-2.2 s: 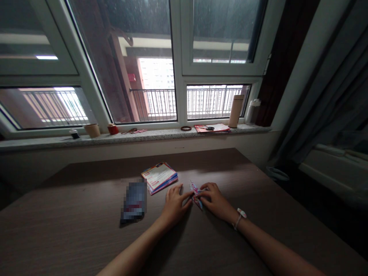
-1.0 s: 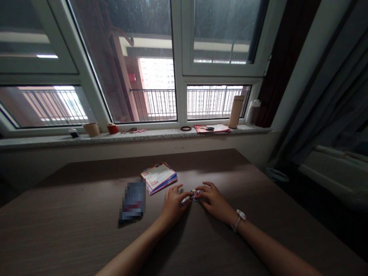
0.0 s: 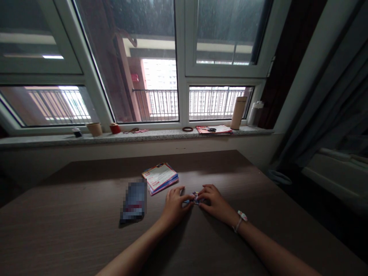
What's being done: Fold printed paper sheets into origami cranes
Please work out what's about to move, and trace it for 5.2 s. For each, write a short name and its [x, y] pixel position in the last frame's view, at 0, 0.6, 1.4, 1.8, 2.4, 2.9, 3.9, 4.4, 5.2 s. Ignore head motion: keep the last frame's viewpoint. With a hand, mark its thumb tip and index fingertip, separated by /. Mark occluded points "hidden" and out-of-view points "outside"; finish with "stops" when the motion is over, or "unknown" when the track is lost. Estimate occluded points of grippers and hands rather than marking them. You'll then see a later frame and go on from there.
right hand: [200, 204]/[196, 201] [198, 201]/[196, 201] [197, 197]/[197, 200] [197, 198]/[197, 200] [198, 198]/[199, 201] [198, 198]/[200, 199] [198, 197]/[200, 198] [198, 198]/[200, 199] [198, 200]/[200, 198]

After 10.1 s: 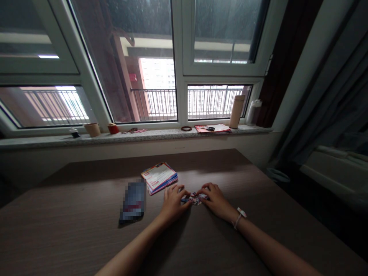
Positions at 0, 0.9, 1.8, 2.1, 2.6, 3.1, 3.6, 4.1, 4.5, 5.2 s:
right hand: [200, 198]/[195, 193] [200, 195]/[198, 191] [202, 199]/[198, 197] [201, 198]/[199, 198] [200, 202]/[197, 199] [199, 198]/[197, 200] [200, 197]/[200, 200] stops

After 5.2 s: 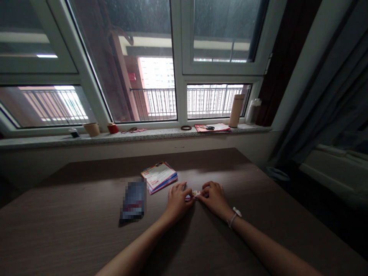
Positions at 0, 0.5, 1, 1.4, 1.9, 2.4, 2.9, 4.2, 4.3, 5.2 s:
right hand: [198, 194]/[200, 198] [197, 198]/[201, 196] [199, 197]/[200, 192] [204, 197]/[201, 193] [203, 196]/[202, 195] [199, 199]/[201, 193] [205, 197]/[200, 193] [199, 198]/[200, 192] stops

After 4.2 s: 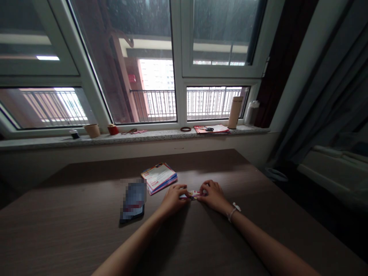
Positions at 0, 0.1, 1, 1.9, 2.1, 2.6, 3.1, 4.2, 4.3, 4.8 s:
right hand: [198, 198]/[200, 193] [199, 198]/[200, 193] [200, 197]/[198, 193] [199, 199]/[195, 194] [200, 199]/[195, 196] [200, 201]/[194, 199] [199, 201]/[192, 196] [196, 203]/[194, 201] stops

